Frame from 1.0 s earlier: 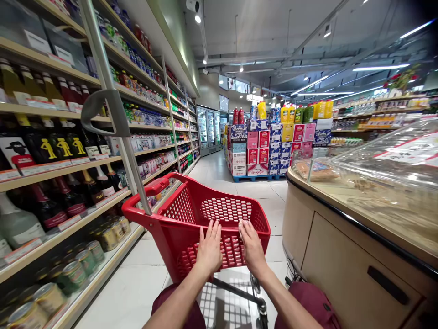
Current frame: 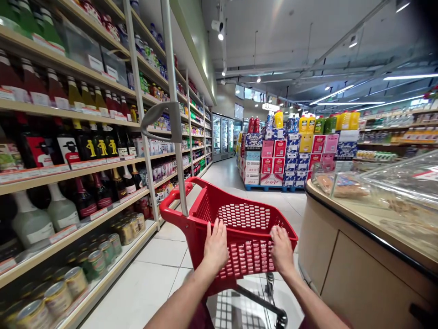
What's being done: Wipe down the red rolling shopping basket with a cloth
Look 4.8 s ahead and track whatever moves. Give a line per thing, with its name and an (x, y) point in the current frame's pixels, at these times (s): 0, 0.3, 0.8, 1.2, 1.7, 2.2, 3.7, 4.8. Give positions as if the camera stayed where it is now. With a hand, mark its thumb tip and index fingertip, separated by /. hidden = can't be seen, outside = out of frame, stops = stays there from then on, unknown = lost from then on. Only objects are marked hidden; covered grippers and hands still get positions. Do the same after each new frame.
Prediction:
small white cloth: (274, 231) (259, 232) (240, 230) (208, 219) (206, 213) (234, 224) (274, 268) (243, 259)
left hand: (225, 247)/(225, 225) (209, 243)/(213, 222) (192, 239)/(198, 218) (182, 237)/(193, 219) (181, 230)/(194, 217) (187, 229)/(196, 212) (231, 255)/(241, 234) (219, 258)/(227, 236)
right hand: (275, 244)/(267, 228) (266, 246)/(254, 229) (244, 242)/(234, 227) (217, 235)/(208, 220) (213, 228)/(205, 215) (236, 235)/(225, 221) (285, 271)/(271, 255) (252, 261)/(240, 251)

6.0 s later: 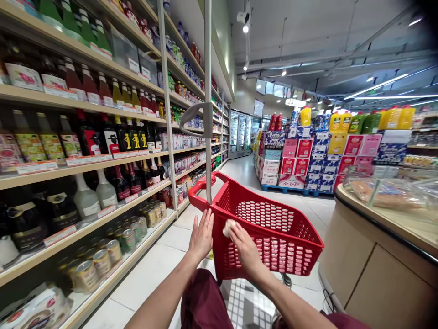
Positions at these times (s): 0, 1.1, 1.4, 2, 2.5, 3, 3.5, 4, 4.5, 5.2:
red rolling shopping basket: (257, 228) (256, 229) (255, 228) (253, 220) (254, 226) (255, 220) (254, 217) (248, 216) (243, 213) (251, 225)
small white cloth: (229, 228) (236, 232) (249, 243) (276, 226) (297, 260) (317, 251) (292, 229) (276, 245) (266, 231) (287, 232)
left hand: (207, 236)/(214, 215) (222, 234)/(228, 213) (228, 235)/(236, 215) (260, 243)/(266, 225) (280, 252)/(287, 236) (277, 248)/(287, 230) (261, 242)/(271, 225) (255, 237)/(264, 223) (248, 229)/(253, 216) (245, 240)/(251, 222)
right hand: (237, 240)/(227, 229) (245, 241)/(233, 232) (256, 248)/(245, 238) (288, 251)/(278, 237) (310, 266)/(294, 253) (329, 263)/(315, 245) (301, 251)/(295, 237) (285, 252)/(276, 239) (270, 239)/(264, 225) (299, 247)/(287, 233)

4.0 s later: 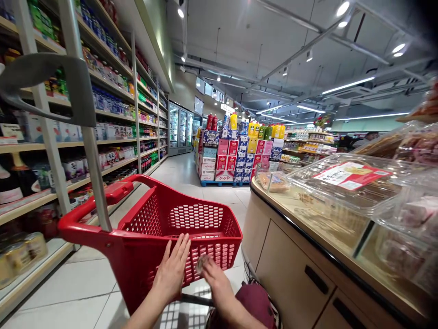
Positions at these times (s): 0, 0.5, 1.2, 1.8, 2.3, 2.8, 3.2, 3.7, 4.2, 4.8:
red rolling shopping basket: (171, 238) (167, 233) (173, 251) (178, 256) (177, 254) (178, 254) (178, 255) (180, 257) (180, 258) (180, 263)
small white cloth: (202, 264) (192, 250) (213, 242) (222, 245) (218, 244) (240, 243) (240, 243) (229, 243) (188, 248) (188, 251)
left hand: (179, 263)/(191, 241) (172, 254)/(178, 234) (164, 276)/(173, 246) (156, 288)/(164, 251) (164, 284)/(174, 251) (171, 283)/(180, 250) (168, 285)/(177, 250) (162, 282)/(169, 249) (160, 285)/(170, 251) (98, 302)/(120, 255)
right hand: (211, 267)/(202, 257) (196, 258)/(190, 245) (223, 255)/(213, 244) (231, 261)/(220, 245) (235, 260)/(223, 246) (243, 258)/(234, 242) (242, 259)/(232, 242) (234, 260)/(224, 242) (205, 265)/(190, 249) (193, 271)/(179, 251)

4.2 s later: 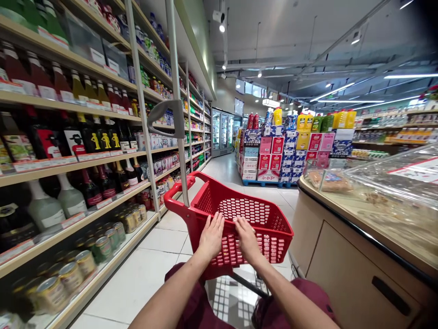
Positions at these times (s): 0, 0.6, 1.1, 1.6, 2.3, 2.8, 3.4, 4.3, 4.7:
small white cloth: (235, 220) (235, 220) (203, 213) (186, 181) (175, 186) (179, 192) (185, 241) (202, 229) (216, 239)
left hand: (218, 236)/(223, 217) (188, 232)/(196, 211) (169, 225)/(172, 204) (170, 218)/(173, 198) (165, 203)/(165, 184) (169, 204)/(169, 183) (172, 234)/(176, 213) (190, 233)/(195, 212) (203, 238)/(209, 217)
right hand: (249, 235)/(237, 221) (240, 235)/(229, 218) (209, 225)/(202, 209) (196, 194)/(187, 181) (187, 194)/(171, 188) (191, 195)/(174, 190) (193, 252)/(181, 246) (214, 240)/(202, 230) (226, 246)/(216, 236)

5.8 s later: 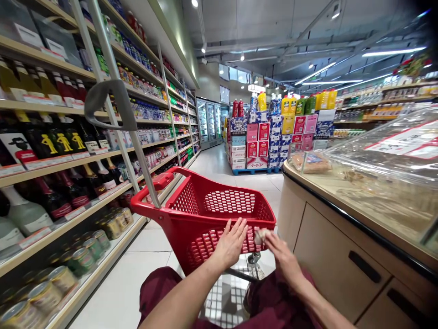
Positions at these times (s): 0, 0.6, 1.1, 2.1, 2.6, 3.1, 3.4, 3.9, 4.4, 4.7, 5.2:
red rolling shopping basket: (209, 221) (208, 216) (207, 222) (208, 219) (206, 224) (204, 225) (204, 226) (202, 227) (198, 229) (201, 229) (205, 225)
small white cloth: (261, 237) (247, 216) (239, 216) (224, 218) (226, 219) (231, 218) (203, 218) (180, 214) (168, 211) (178, 213) (212, 216)
left hand: (241, 243)/(249, 227) (222, 232)/(229, 212) (204, 236)/(209, 215) (202, 237)/(207, 216) (192, 236)/(197, 215) (179, 234)/(184, 213) (175, 234)/(182, 213) (159, 234)/(166, 214) (148, 235)/(151, 213) (164, 233)/(169, 212) (188, 234)/(194, 214)
right hand: (275, 249)/(262, 238) (255, 219)/(245, 215) unknown

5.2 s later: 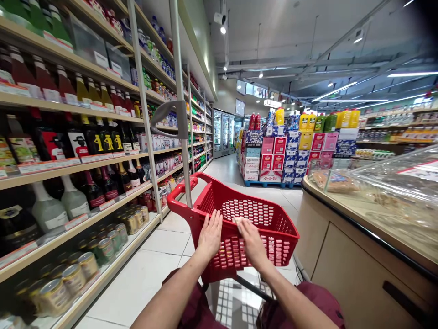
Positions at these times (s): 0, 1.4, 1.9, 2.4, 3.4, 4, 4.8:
small white cloth: (238, 220) (257, 225) (222, 218) (199, 209) (211, 229) (176, 162) (183, 171)
left hand: (217, 234)/(222, 215) (224, 235)/(229, 216) (206, 234)/(212, 215) (183, 230)/(189, 209) (205, 236)/(208, 234) (171, 211)/(177, 200) (173, 217)/(175, 197)
right hand: (252, 238)/(241, 221) (270, 239)/(259, 223) (238, 237)/(225, 220) (205, 227)/(197, 214) (221, 234)/(211, 222) (188, 176)/(174, 168) (189, 193)/(177, 188)

